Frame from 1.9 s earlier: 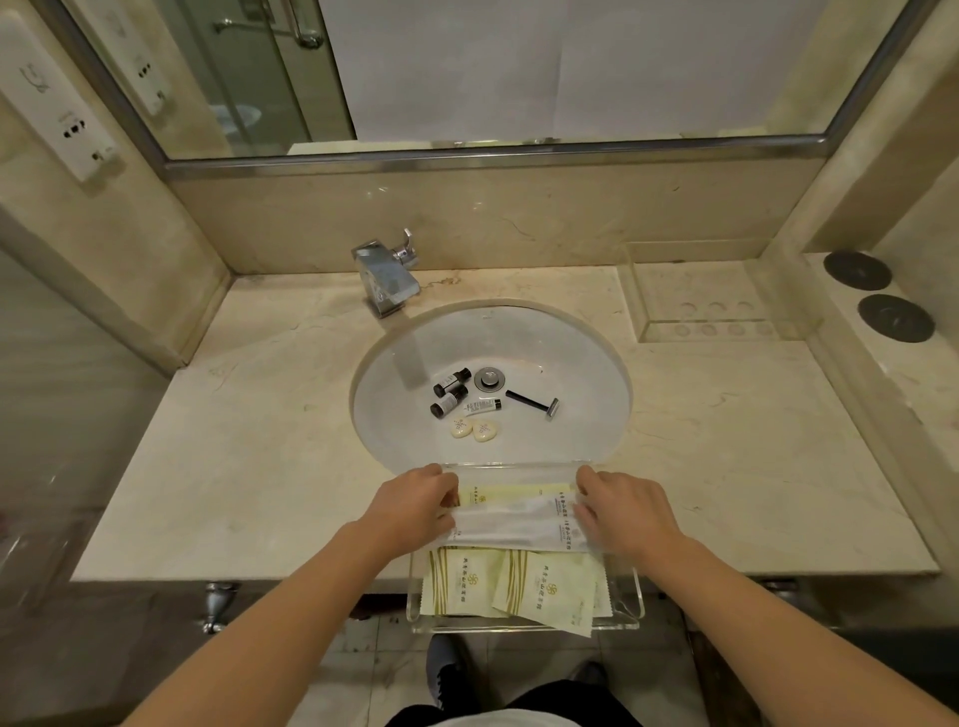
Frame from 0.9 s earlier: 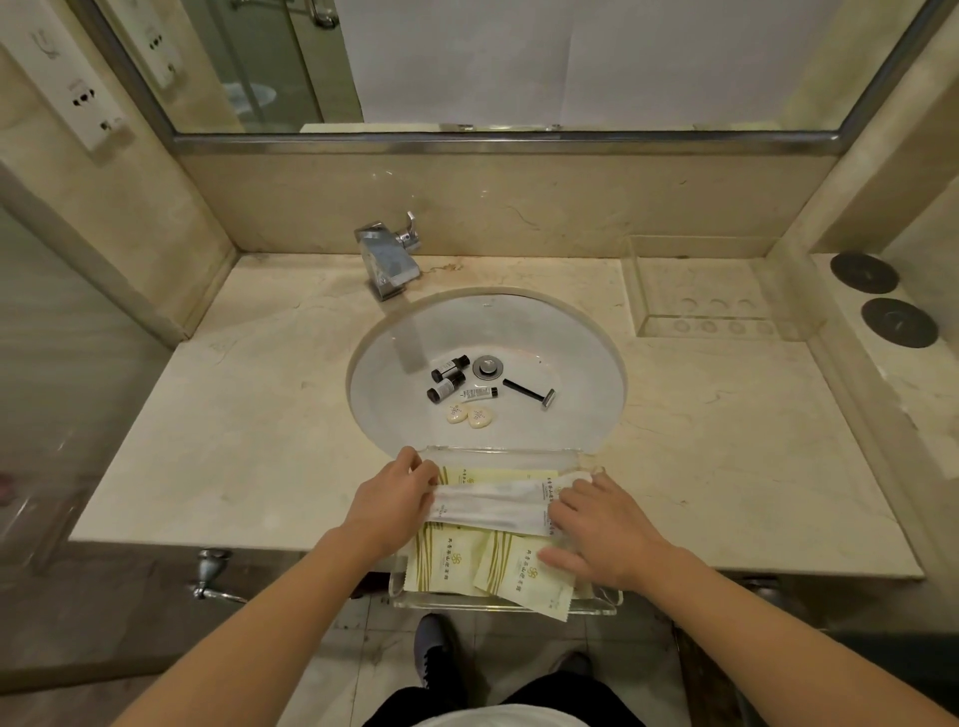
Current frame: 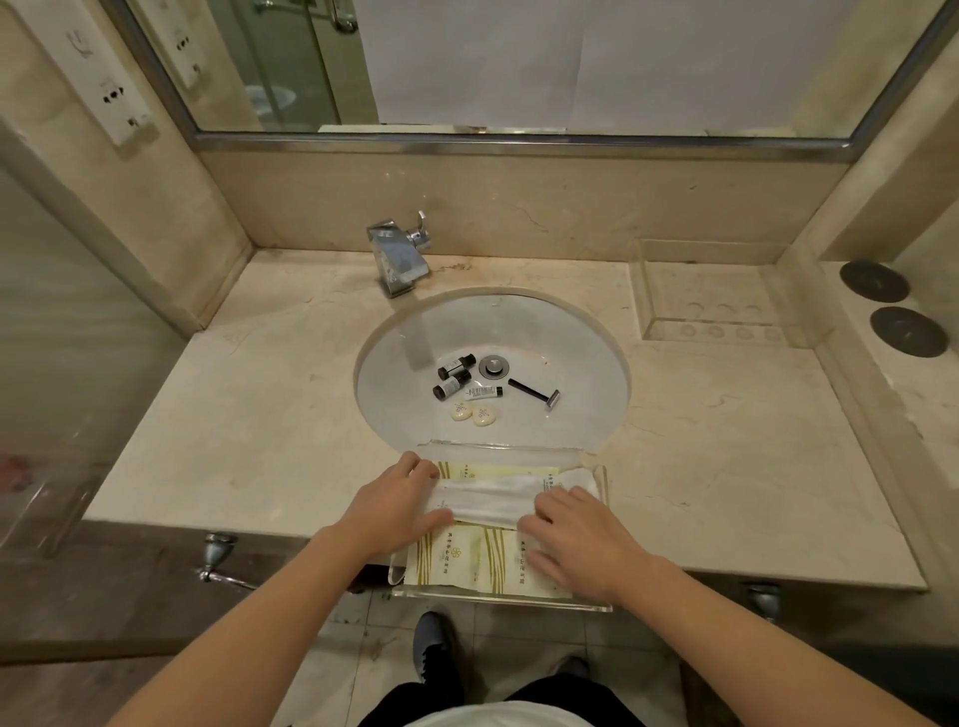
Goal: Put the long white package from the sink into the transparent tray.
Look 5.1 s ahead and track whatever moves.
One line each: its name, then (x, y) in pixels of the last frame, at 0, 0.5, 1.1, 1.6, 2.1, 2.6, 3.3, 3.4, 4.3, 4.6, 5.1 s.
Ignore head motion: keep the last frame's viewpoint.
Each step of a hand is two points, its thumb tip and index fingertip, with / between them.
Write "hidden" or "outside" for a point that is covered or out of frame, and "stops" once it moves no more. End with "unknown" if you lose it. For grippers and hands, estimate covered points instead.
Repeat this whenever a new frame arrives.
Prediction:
long white package: (505, 499) (506, 502) (505, 474) stops
long white package: hidden (509, 517) (509, 517) (496, 513) (494, 502) stops
yellow striped packet: (524, 561) (524, 563) (524, 563) (524, 563) (524, 563) (524, 563) (529, 557) (527, 556) (518, 558) (522, 558) (547, 561)
left hand: (451, 501)/(439, 472) (417, 468)/(435, 463) (431, 456)/(423, 448) (436, 483)/(411, 467) (434, 516)/(408, 478) (439, 512)/(414, 475) (440, 538)/(419, 476) (441, 538)/(420, 475) (439, 544)/(416, 481) (438, 546)/(416, 482) (437, 468)/(404, 451)
right hand: (530, 555)/(534, 541) (585, 476)/(568, 463) (580, 446)/(588, 450) (545, 501)/(574, 497) (554, 507)/(573, 491) (530, 515)/(552, 503) (533, 561)/(558, 526) (527, 554)/(553, 520) (508, 576)/(498, 521) (513, 562)/(516, 516) (532, 476)/(542, 479)

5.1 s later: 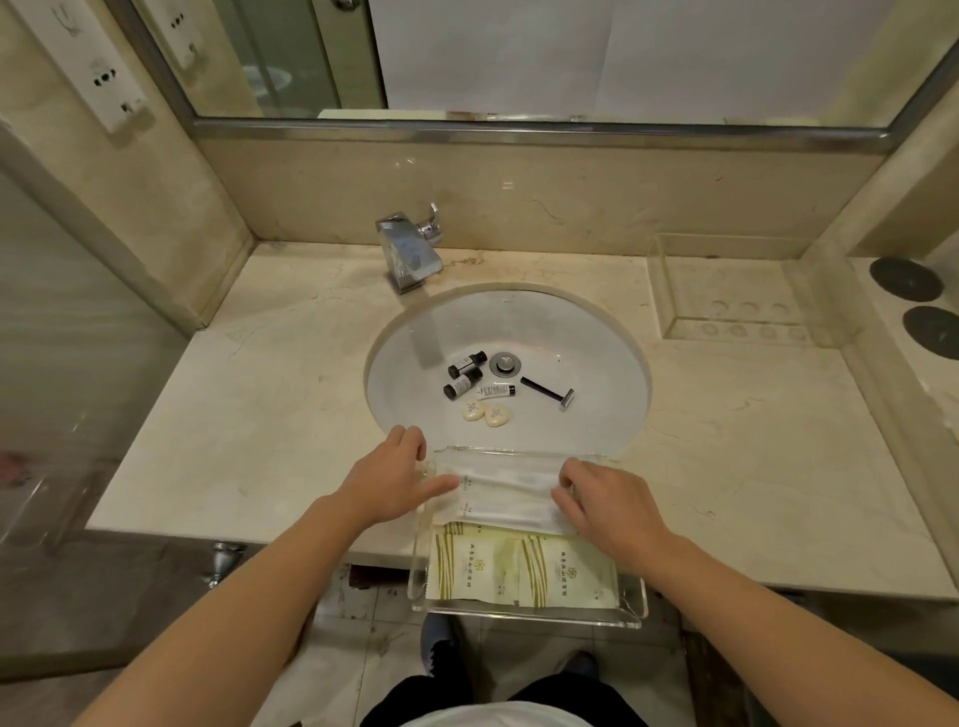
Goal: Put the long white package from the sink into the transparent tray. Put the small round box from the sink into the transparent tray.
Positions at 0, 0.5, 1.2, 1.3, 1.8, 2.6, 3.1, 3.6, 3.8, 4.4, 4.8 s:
small round white box: (475, 412) (475, 412) (475, 412) (475, 412) (478, 410) (472, 377) (479, 404) (476, 519) (470, 561) (466, 574) (461, 581)
small round white box: (498, 417) (498, 417) (498, 417) (498, 417) (492, 415) (499, 370) (510, 414) (513, 532) (507, 575) (495, 584) (493, 582)
left hand: (455, 476)/(420, 458) (447, 424)/(428, 420) (463, 394)/(461, 378) (465, 396)/(467, 382) (473, 413)/(478, 400) (480, 383)/(477, 366) (476, 407)/(476, 393) (465, 519)/(473, 503) (458, 555)/(469, 537) (454, 564)/(463, 544) (451, 564)/(458, 553)
right hand: (555, 485)/(565, 487) (555, 430)/(555, 439) (508, 412)/(521, 405) (501, 415)/(516, 409) (487, 419)/(501, 401) (498, 370)/(500, 360) (512, 408)/(498, 393) (510, 527)/(501, 514) (502, 569)/(498, 555) (495, 576)/(488, 558) (485, 582)/(489, 559)

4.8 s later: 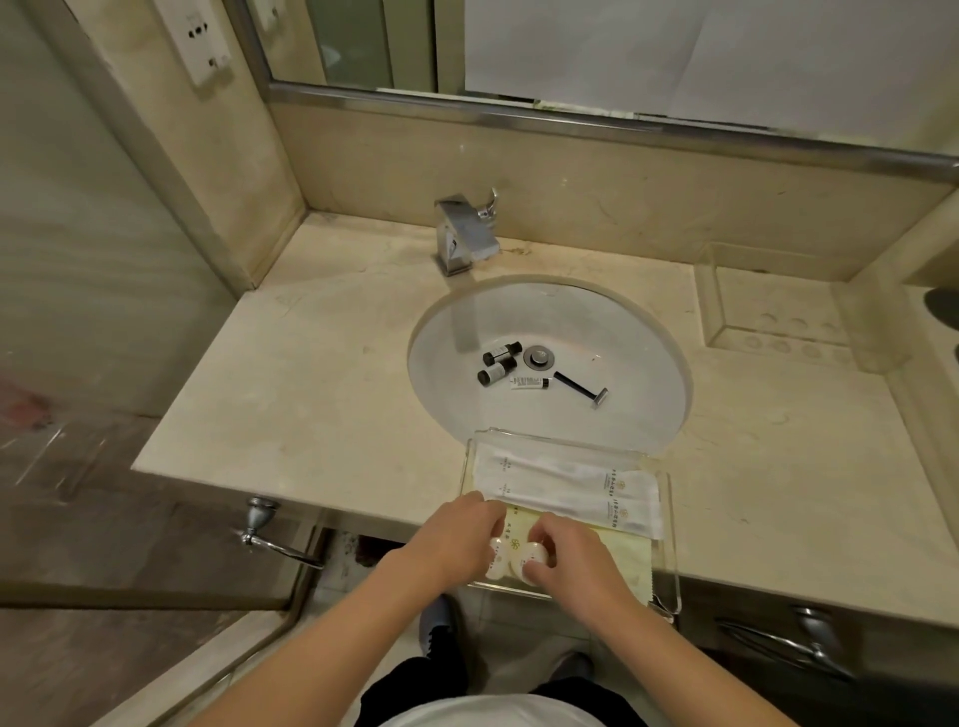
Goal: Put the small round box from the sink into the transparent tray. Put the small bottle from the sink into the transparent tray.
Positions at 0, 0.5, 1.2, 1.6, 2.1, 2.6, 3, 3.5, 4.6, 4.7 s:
small dark bottle with white label: (502, 354) (502, 354) (502, 354) (502, 354) (502, 354) (502, 354) (502, 354) (501, 355) (483, 350) (482, 346)
small dark bottle with white label: (496, 370) (496, 370) (496, 370) (496, 370) (496, 370) (496, 370) (496, 370) (519, 381) (540, 351) (541, 352)
left hand: (489, 539)/(496, 531) (488, 543)/(493, 535) (498, 550)/(495, 524) (491, 488)/(481, 481) (475, 389)/(475, 389) (482, 384)/(476, 375) (486, 357)/(489, 350) (491, 375)/(492, 377) (471, 353)/(477, 348) (472, 349)/(476, 345)
right hand: (522, 561)/(527, 540) (520, 556)/(535, 548) (523, 543)/(533, 529) (559, 508)/(556, 513) (546, 405)/(539, 403) (520, 400)/(520, 393) (493, 384)/(494, 369) (498, 388)/(502, 387) (533, 347)/(533, 347) (530, 349)/(534, 346)

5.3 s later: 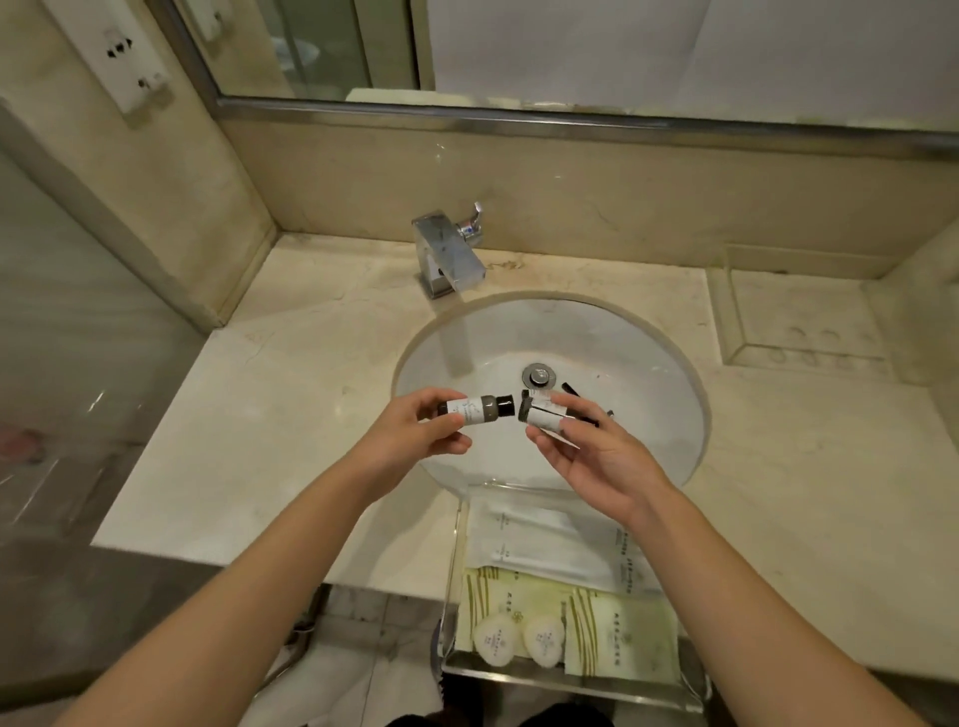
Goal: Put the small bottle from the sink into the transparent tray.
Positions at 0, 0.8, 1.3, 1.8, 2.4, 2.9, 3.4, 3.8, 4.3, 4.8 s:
small dark bottle with white label: (474, 409) (494, 491) (494, 535) (509, 576) (500, 580) (499, 578) (501, 575) (500, 573) (502, 579) (499, 584)
small dark bottle with white label: (551, 415) (570, 480) (574, 534) (574, 551) (569, 586) stops
left hand: (460, 420)/(468, 406) (481, 499)/(489, 483) (487, 546)/(489, 520) (497, 582)/(494, 561) (488, 581)/(480, 558) (494, 574)/(499, 550) (494, 570)/(503, 541) (494, 571)/(503, 542) (489, 575)/(502, 549) (491, 583)/(496, 559)
right hand: (550, 424)/(550, 401) (580, 476)/(567, 484) (579, 522)/(562, 536) (566, 559)/(577, 583) (557, 595)/(559, 568) (558, 596)/(559, 564) (557, 592)/(559, 566) (555, 594)/(558, 565) stops

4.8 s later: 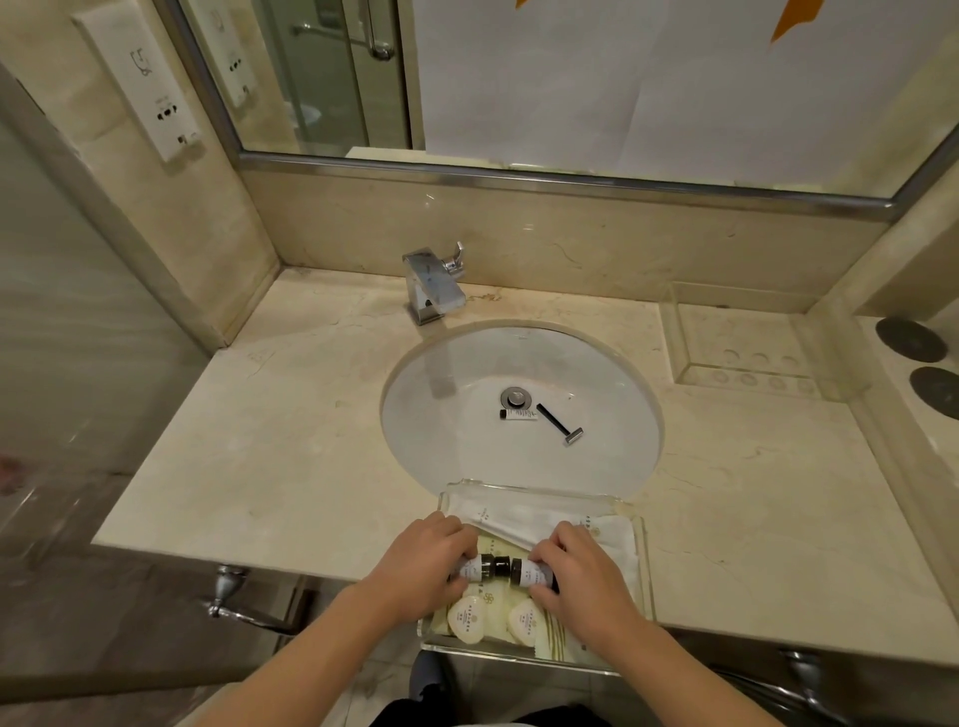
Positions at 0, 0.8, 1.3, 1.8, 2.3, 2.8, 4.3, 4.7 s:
left hand: (467, 568)/(472, 548) (471, 578)/(472, 557) (476, 573)/(476, 550) (479, 569)/(478, 550) (481, 558)/(479, 544) (479, 552)/(480, 539) stops
right hand: (527, 584)/(528, 559) (523, 592)/(521, 564) (530, 594)/(527, 567) (528, 585)/(534, 564) (537, 558)/(529, 539) (537, 587)/(543, 568) (550, 632)/(573, 575) (550, 645)/(573, 574)

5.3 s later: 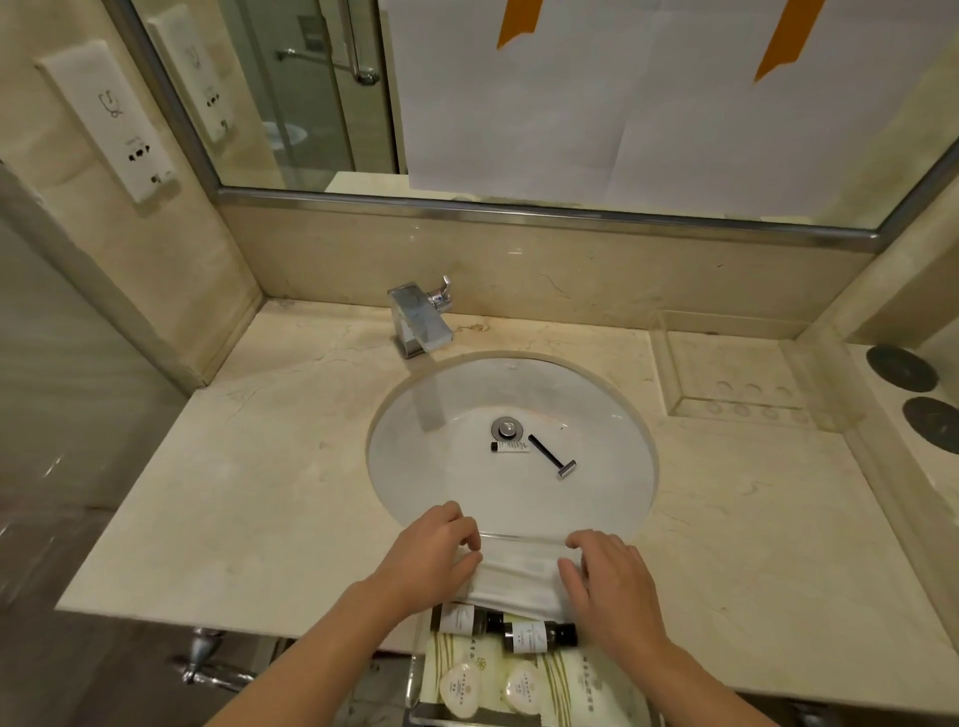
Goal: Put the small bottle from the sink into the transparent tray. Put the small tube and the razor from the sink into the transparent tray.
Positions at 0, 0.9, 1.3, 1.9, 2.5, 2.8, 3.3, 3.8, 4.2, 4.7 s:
small white tube with black cap: (509, 447) (509, 447) (509, 447) (513, 451) (501, 454) (504, 438) (506, 442) (515, 456) (533, 491) (539, 614)
black-handled razor: (551, 456) (551, 456) (551, 456) (548, 464) (556, 460) (549, 452) (554, 459) (568, 484) (578, 516) (587, 609)
left hand: (482, 544)/(481, 537) (493, 461)/(487, 448) (501, 463)/(497, 444) (497, 463)/(506, 454) (483, 458)/(495, 454) (499, 440)/(503, 433) (513, 449)/(504, 449) (520, 441)/(533, 450) (532, 501)/(552, 487) (529, 615)/(528, 609)
right hand: (564, 566)/(566, 554) (549, 486)/(553, 476) (552, 483)/(555, 464) (564, 485)/(559, 483) (562, 475)/(553, 472) (558, 462)/(550, 451) (562, 465)/(553, 457) (587, 505)/(573, 493) (594, 538)/(583, 526) (598, 638)/(602, 637)

